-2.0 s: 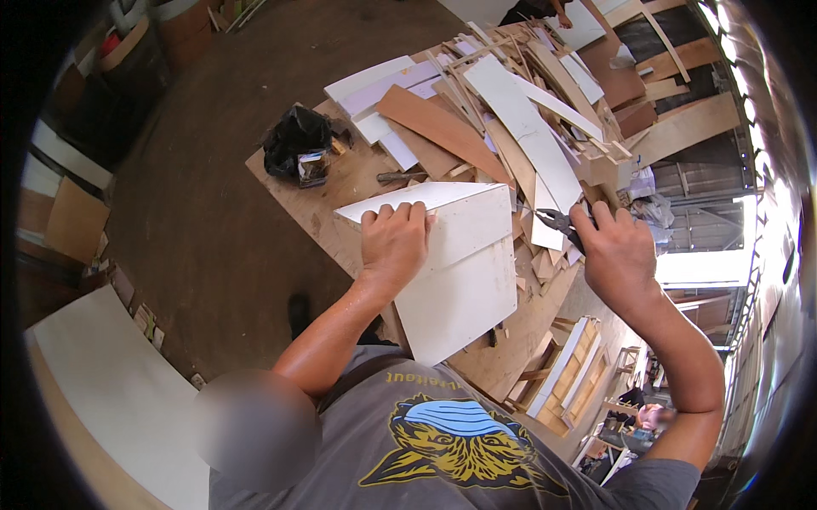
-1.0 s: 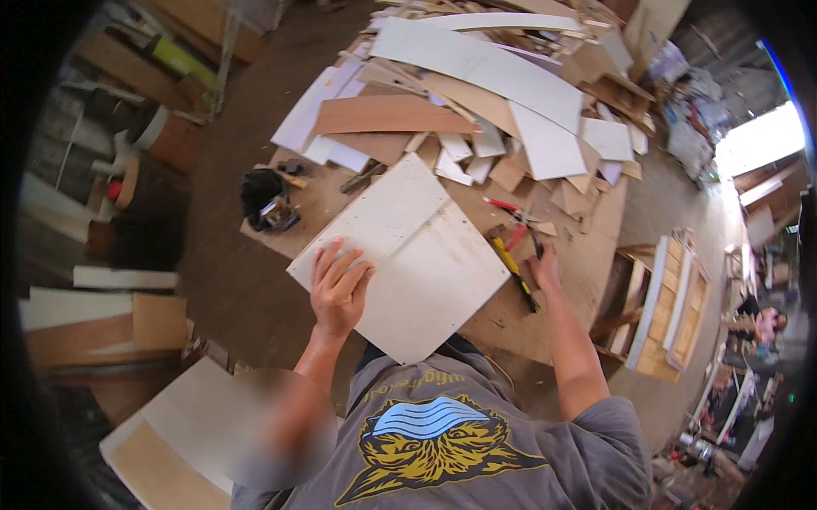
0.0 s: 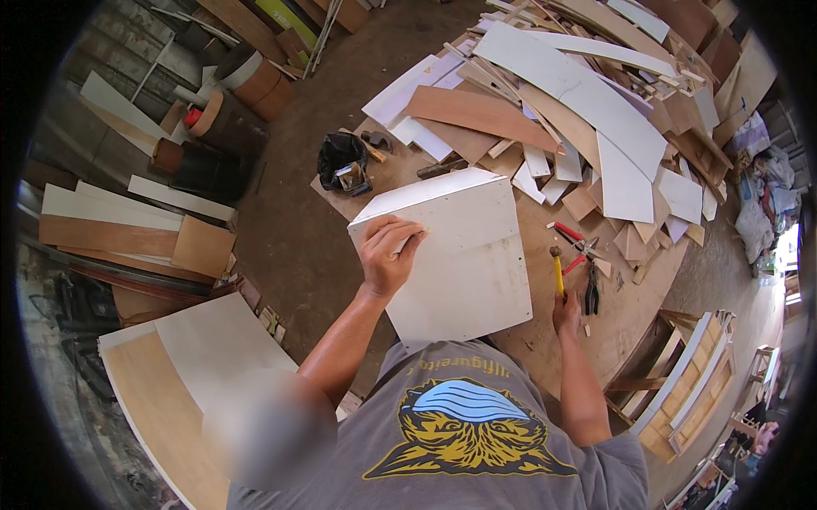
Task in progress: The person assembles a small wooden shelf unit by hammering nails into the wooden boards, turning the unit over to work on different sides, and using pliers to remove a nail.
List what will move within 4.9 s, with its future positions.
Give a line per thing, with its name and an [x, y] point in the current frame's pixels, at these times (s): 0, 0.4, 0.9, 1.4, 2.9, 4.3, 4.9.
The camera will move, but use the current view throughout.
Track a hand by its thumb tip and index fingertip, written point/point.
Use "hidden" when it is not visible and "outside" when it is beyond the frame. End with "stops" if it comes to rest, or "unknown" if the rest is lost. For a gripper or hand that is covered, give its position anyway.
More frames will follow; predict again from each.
yellow-handled hammer: [559, 280] [562, 267] [547, 253] [521, 258] [467, 255] stops
left hand: [424, 234]/[418, 228] [435, 233]/[432, 229] stops
right hand: [558, 295]/[564, 293] [562, 291]/[563, 292] [549, 287]/[554, 286] [523, 298]/[532, 290] [487, 300]/[487, 273] [490, 300]/[490, 271] [493, 299]/[495, 272]

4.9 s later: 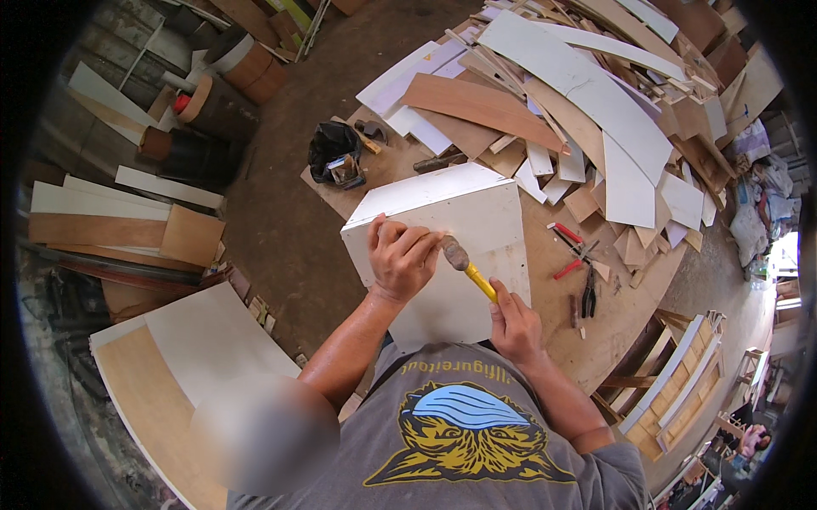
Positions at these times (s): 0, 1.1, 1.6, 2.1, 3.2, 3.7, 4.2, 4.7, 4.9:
white wooden shelf unit: [444, 256] [445, 254] [445, 253] [445, 254] [445, 252] [439, 254] [435, 245] stops
yellow-handled hammer: [480, 280] [486, 280] [478, 294] [488, 308] [488, 314] [489, 263] [465, 238] [471, 228] [453, 227]
left hand: [437, 242]/[438, 236] [413, 216]/[403, 212] [412, 215]/[403, 212] [412, 215]/[403, 212] [411, 212]/[403, 212] [402, 184]/[393, 194] [398, 161]/[388, 178] stops
right hand: [493, 308]/[496, 280] [497, 308]/[501, 280] [491, 316]/[492, 289] [492, 319]/[496, 294] [488, 320]/[493, 294] [492, 299]/[502, 267] [470, 277]/[479, 242] [474, 271]/[483, 236] [470, 266]/[472, 232]

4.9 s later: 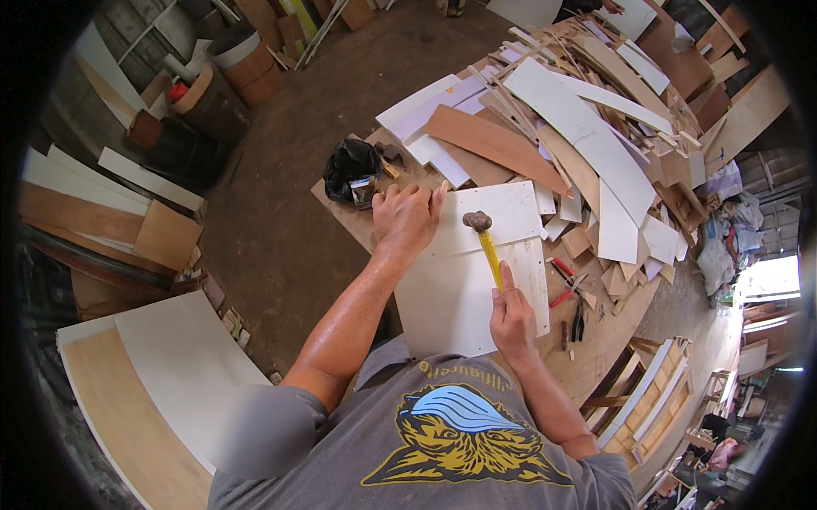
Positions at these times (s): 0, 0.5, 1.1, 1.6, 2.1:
yellow-handled hammer: [492, 259] [506, 265] [488, 256] [565, 258] [537, 299]
left hand: [442, 192]/[425, 206] [441, 193]/[423, 208] [440, 192]/[422, 207] [437, 201]/[422, 190] [401, 267]/[378, 239]
right hand: [503, 294]/[510, 264] [501, 298]/[515, 268] [496, 293]/[505, 260] [560, 289]/[573, 266] [533, 318]/[542, 301]

